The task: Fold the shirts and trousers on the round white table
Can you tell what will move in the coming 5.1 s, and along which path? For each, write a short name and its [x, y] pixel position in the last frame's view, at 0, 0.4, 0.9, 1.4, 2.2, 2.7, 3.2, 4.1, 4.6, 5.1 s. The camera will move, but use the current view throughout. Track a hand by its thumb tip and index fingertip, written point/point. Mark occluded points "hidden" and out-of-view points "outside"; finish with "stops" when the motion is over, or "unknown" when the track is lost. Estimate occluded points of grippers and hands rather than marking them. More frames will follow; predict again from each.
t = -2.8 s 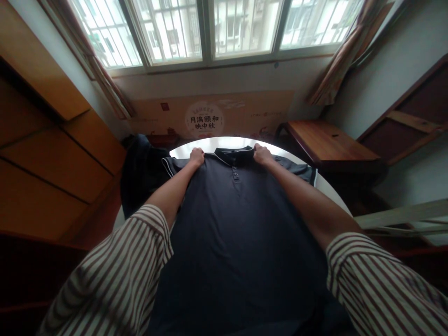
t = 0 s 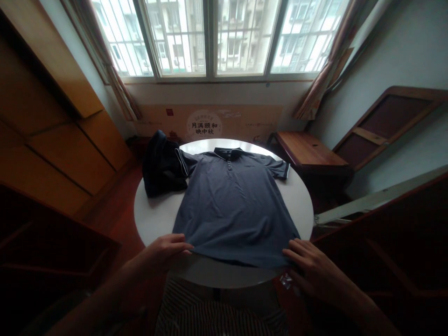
dark blue-grey polo shirt: [231, 198] [233, 200] [232, 199] [233, 202] [233, 202] [234, 203] [232, 203] [230, 210] [231, 214] [231, 214]
left hand: [188, 251]/[193, 253] [194, 253]/[200, 250] [177, 247]/[191, 248] unknown
right hand: [286, 262]/[279, 256] [217, 276]/[213, 249] [247, 256]/[235, 253] [298, 265]/[276, 256] [288, 258]/[275, 251] [291, 251]/[276, 246] [307, 255]/[292, 250] [332, 274]/[312, 262] [290, 187]/[292, 188] [280, 167]/[282, 163]

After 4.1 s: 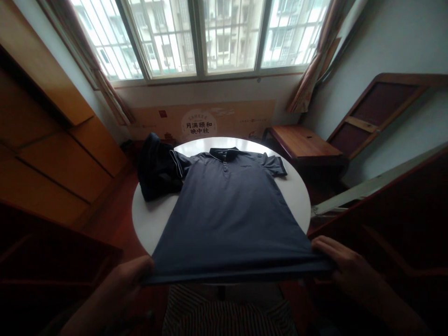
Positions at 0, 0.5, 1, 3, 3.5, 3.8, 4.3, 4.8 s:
dark blue-grey polo shirt: [228, 207] [229, 211] [230, 212] hidden [227, 214] [228, 214] stops
left hand: [140, 274]/[145, 278] [205, 213]/[204, 216] [221, 189]/[221, 183] stops
right hand: [331, 262]/[311, 252] [286, 180]/[288, 181] [275, 161]/[277, 157] unknown

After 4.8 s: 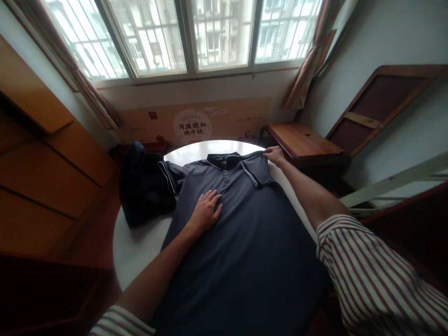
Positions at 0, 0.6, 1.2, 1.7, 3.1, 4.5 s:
dark blue-grey polo shirt: [234, 231] [232, 225] [233, 217] [233, 220] [231, 216] hidden
left hand: [221, 205]/[221, 197] [200, 164]/[199, 163] [209, 165]/[210, 163] [177, 191]/[184, 188] [193, 166]/[192, 166] unknown
right hand: [262, 155]/[262, 154] [262, 153]/[261, 154] [259, 162]/[259, 157] [281, 234]/[275, 227] [205, 223]/[207, 223] [205, 223]/[208, 223]

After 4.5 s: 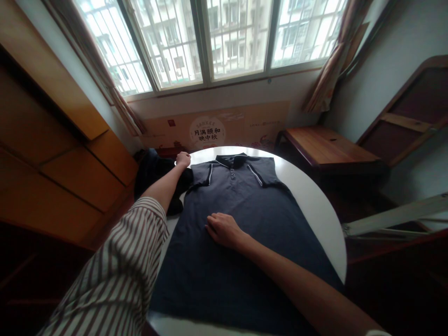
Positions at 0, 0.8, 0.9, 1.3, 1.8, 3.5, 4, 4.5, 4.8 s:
right hand: [207, 227]/[210, 227] [195, 254]/[203, 235] [198, 261]/[201, 236] [211, 329]/[200, 270] [247, 325]/[232, 311] [361, 330]/[317, 308] [251, 196]/[250, 199] [254, 159]/[256, 156] [249, 158]/[252, 158]

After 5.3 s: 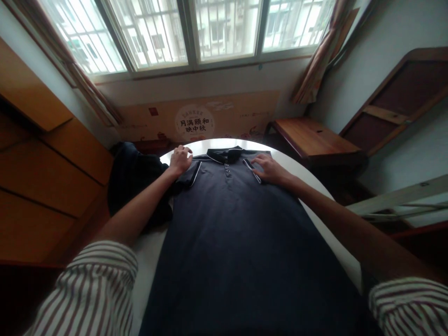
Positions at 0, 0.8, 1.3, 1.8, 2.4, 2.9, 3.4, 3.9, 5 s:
dark blue-grey polo shirt: [231, 229] [231, 229] [231, 223] [230, 221] [230, 224] [232, 222] [211, 228] [203, 226] [205, 240]
left hand: [192, 156]/[191, 154] [192, 316]/[200, 300] outside/[336, 305] [309, 309]/[304, 297] [308, 310]/[306, 298] [307, 313]/[308, 300] [156, 335]/outside [140, 324]/[142, 308] [171, 274]/[164, 278]
right hand: [253, 170]/[251, 165] [354, 304]/[349, 270] [301, 201]/[300, 199] [260, 152]/[268, 153] unknown

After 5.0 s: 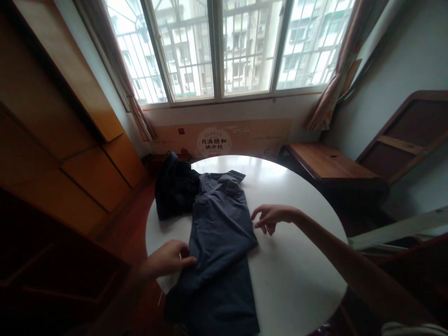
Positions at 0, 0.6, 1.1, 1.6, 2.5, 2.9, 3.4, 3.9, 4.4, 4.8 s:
dark blue-grey polo shirt: [221, 233] [221, 234] [220, 236] [223, 226] [226, 220] [234, 227] stops
left hand: [197, 245]/[191, 249] [205, 177]/[203, 178] [209, 182]/[209, 186] unknown
right hand: [253, 224]/[252, 217] [232, 177]/[237, 172] [240, 171]/[241, 167] [240, 157]/[244, 151] [268, 310]/[248, 297] [306, 332]/[283, 313] [295, 318]/[284, 314] outside [217, 256]/[211, 233] [220, 276]/[208, 246]

